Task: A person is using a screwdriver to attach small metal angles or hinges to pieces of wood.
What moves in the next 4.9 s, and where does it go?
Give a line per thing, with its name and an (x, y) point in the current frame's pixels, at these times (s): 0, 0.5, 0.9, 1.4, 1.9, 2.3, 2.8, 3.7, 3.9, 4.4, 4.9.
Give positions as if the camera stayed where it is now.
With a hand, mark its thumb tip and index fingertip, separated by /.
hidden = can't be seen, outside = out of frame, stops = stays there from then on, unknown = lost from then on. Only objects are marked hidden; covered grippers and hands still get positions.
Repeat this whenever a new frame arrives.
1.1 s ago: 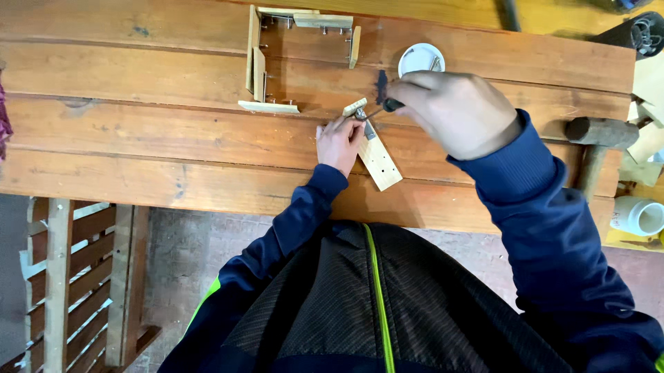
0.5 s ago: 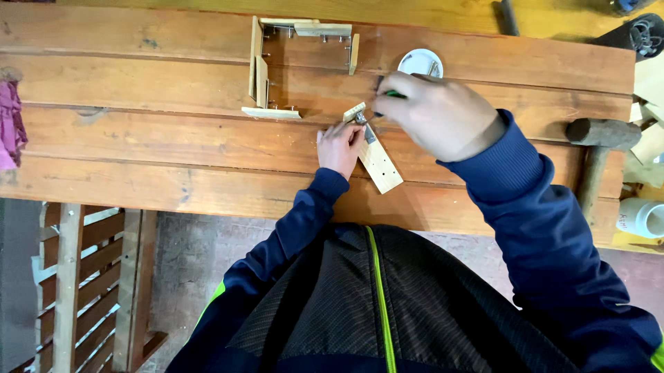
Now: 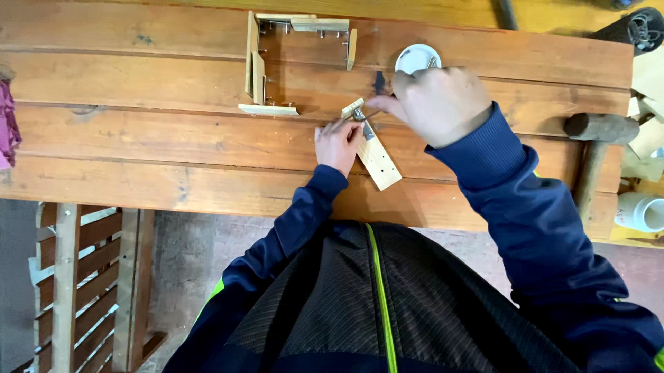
screwdriver with black and green handle: (382, 109) (383, 106) (420, 113) (453, 153) (455, 168) stops
L-shaped wooden corner piece with metal bracket: (375, 149) (374, 151) (374, 151) (367, 145) (359, 140) (357, 142) (352, 139) (338, 124) (335, 121) (333, 115) (331, 113)
left hand: (359, 126)/(361, 130) (359, 126)/(359, 132) (360, 126)/(358, 128) (357, 171)/(354, 154) (354, 163)/(340, 145) (358, 188)/(351, 157) (337, 188)/(338, 160) (293, 129)/(297, 122) (288, 126)/(290, 110) (281, 123)/(280, 105) (283, 123)/(281, 105)
right hand: (369, 103)/(410, 92) (414, 101)/(401, 104) (437, 117)/(449, 109) (451, 165)/(470, 154) (368, 181)/(382, 146) (356, 174)/(359, 164) (366, 144)/(351, 110) (349, 130)/(357, 116) (348, 127)/(354, 115) (347, 120)/(355, 109) (348, 123)/(352, 99)

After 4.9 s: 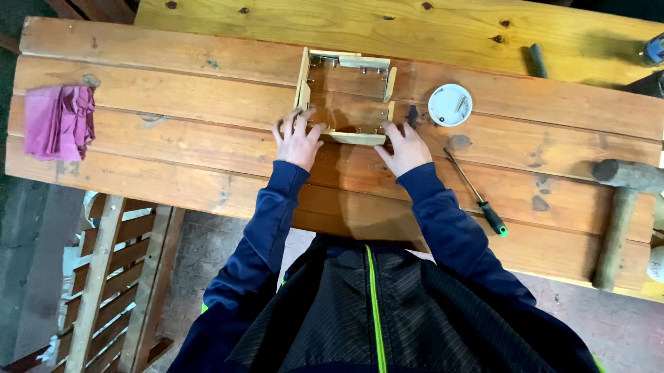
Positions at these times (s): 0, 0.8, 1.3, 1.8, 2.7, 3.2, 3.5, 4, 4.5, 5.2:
left hand: (320, 143)/(321, 127) (315, 141)/(320, 125) (302, 139)/(280, 106) (293, 136)/(292, 109) (294, 101)/(299, 82) (300, 83)/(302, 69) (300, 83)/(300, 69) (300, 81)/(300, 67) (310, 138)/(296, 98) (299, 139)/(291, 107)

